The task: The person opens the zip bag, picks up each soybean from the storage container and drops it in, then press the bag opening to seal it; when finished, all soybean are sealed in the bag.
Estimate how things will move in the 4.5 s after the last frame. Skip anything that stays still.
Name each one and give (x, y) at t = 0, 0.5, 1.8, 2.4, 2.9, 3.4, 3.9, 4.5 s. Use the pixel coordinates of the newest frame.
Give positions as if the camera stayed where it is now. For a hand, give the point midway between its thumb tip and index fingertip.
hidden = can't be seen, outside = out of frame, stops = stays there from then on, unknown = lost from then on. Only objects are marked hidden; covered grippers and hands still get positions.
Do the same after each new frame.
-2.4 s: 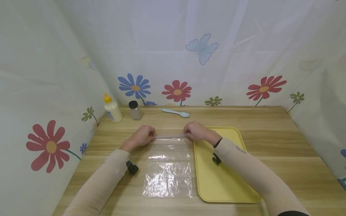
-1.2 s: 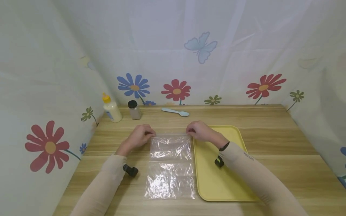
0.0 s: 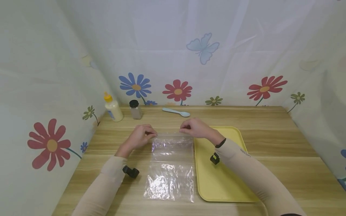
clear plastic zip bag: (171, 166) (171, 167) (172, 168) (173, 168) (173, 168) (177, 169) (187, 166) (190, 166)
left hand: (154, 135) (155, 135) (155, 135) (156, 136) (157, 136) (158, 137) (164, 140) (170, 137)
right hand: (177, 132) (176, 132) (173, 135) (175, 135) (177, 135) (182, 136) (190, 133) (193, 134)

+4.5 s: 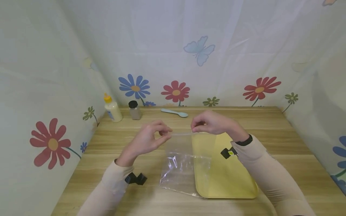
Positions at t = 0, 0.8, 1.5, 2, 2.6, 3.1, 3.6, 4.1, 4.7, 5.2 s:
left hand: (168, 135) (183, 135) (184, 136) (185, 137) (185, 140) (186, 151) (185, 151) (182, 146) (182, 139) (182, 142)
right hand: (190, 132) (189, 133) (188, 134) (188, 133) (187, 126) (187, 124) (187, 125) (186, 127) stops

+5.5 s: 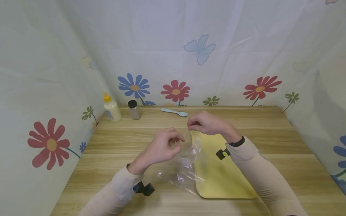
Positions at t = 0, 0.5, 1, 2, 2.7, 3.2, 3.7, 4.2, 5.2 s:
clear plastic zip bag: (183, 161) (182, 161) (182, 160) (179, 160) (177, 160) (176, 159) (176, 158) stops
left hand: (178, 143) (176, 144) (176, 146) (173, 144) (170, 142) (168, 140) (167, 139) (166, 139) (164, 137)
right hand: (186, 129) (187, 129) (186, 129) (187, 129) (191, 127) (193, 123) (195, 124) (196, 125) (197, 127)

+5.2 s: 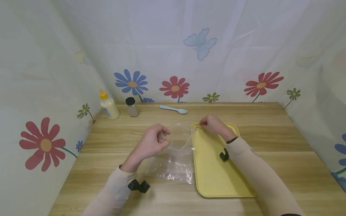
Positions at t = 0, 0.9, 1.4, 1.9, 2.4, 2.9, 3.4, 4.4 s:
soybean: hidden hidden (202, 125) (201, 125) (201, 124) (199, 122) (197, 121) (185, 124)
right hand: (197, 125) (197, 127) (198, 127) (198, 125) (198, 123) (197, 121) (194, 120) (183, 125)

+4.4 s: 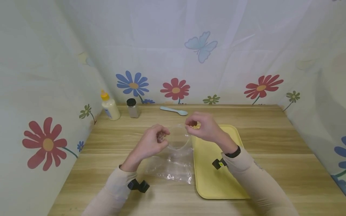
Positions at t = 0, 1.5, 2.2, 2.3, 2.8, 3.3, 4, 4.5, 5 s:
right hand: (183, 126) (186, 120) (191, 122) (191, 122) (192, 123) (193, 124) (195, 127) stops

